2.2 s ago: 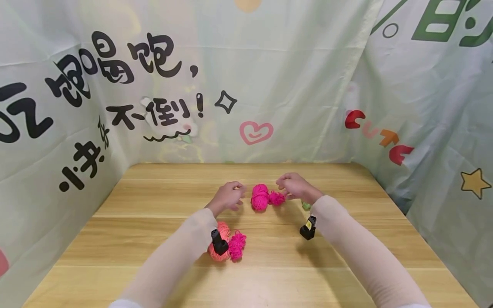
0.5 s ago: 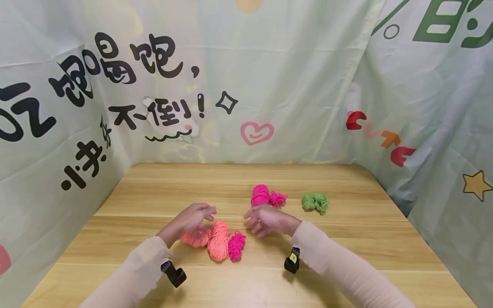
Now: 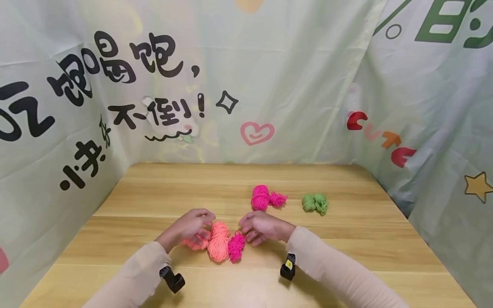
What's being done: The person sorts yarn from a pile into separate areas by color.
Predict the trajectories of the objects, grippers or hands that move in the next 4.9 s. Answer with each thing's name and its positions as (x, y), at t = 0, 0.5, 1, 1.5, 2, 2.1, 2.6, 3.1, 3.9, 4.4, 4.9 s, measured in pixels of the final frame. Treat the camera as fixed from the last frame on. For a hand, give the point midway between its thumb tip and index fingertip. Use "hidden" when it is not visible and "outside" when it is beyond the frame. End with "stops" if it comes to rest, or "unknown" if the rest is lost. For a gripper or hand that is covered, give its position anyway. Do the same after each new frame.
small magenta yarn bundle: (236, 247) (236, 247) (235, 251) (236, 251) (236, 250) (236, 250) (236, 242) (237, 238) (239, 229) (240, 224) (241, 218)
left hand: (218, 220) (220, 228) stops
right hand: (244, 228) (238, 234) (236, 240) (237, 244) (240, 241) (240, 240) (241, 233) (239, 229) (241, 222) (241, 215) (241, 208)

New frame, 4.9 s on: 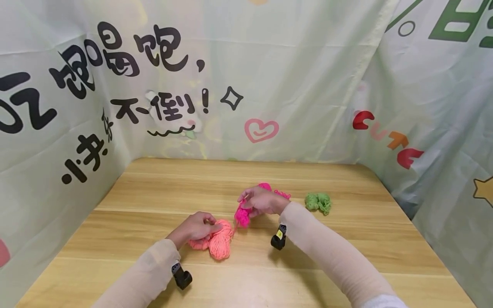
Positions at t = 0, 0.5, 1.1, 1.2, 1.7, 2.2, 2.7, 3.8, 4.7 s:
small magenta yarn bundle: (243, 216) (242, 211) (243, 205) (243, 204) (242, 201) (243, 200) stops
left hand: (223, 228) (223, 228) (223, 228) (223, 228) (223, 228) (223, 228) (223, 227) (211, 218) (197, 220)
right hand: (244, 207) (242, 204) (242, 198) (242, 197) (242, 195) (243, 193) (244, 189) (245, 188) (237, 204)

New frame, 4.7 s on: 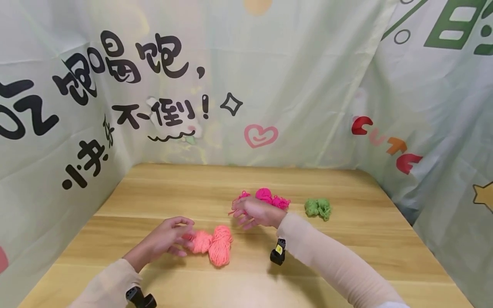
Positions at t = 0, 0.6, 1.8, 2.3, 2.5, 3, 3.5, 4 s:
smaller coral yarn skein: (200, 242) (200, 242) (199, 241) (189, 250) stops
left hand: (197, 225) (195, 226) (199, 228) (196, 237) (195, 240) stops
right hand: (237, 208) (232, 218) (228, 232) (227, 235) (226, 235) (226, 239) (225, 235) (223, 230)

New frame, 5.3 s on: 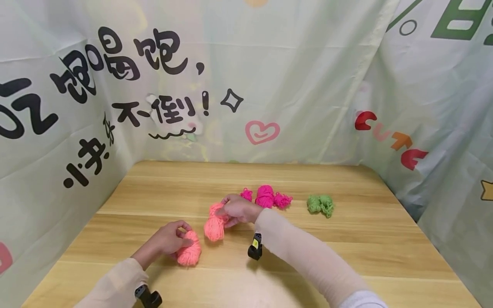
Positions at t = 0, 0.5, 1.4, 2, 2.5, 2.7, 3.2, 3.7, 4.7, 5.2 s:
larger coral yarn skein: (216, 223) (211, 218) (202, 211) (202, 208) (204, 206) stops
smaller coral yarn skein: (190, 249) (189, 249) (189, 250) (189, 251) (189, 250) (189, 250) (189, 249) (189, 251) (182, 234) (178, 222)
left hand: (195, 239) (195, 239) (194, 240) (194, 240) (195, 240) (195, 240) (194, 240) (196, 241) (186, 225) (182, 213)
right hand: (221, 212) (218, 207) (210, 201) (209, 197) (212, 196) (212, 196) (212, 196) (213, 198) (213, 196) (215, 194)

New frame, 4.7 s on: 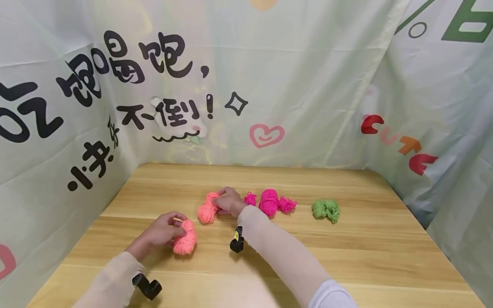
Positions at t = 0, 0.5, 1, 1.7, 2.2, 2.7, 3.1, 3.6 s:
smaller coral yarn skein: (185, 238) (182, 226) (185, 213) (189, 206) stops
left hand: (189, 229) (185, 217) (188, 204) (192, 198) (189, 200) (189, 200) (189, 200) (190, 196)
right hand: (217, 200) (219, 197) (222, 196) (223, 197) (221, 198) (217, 198) (216, 198) (225, 191)

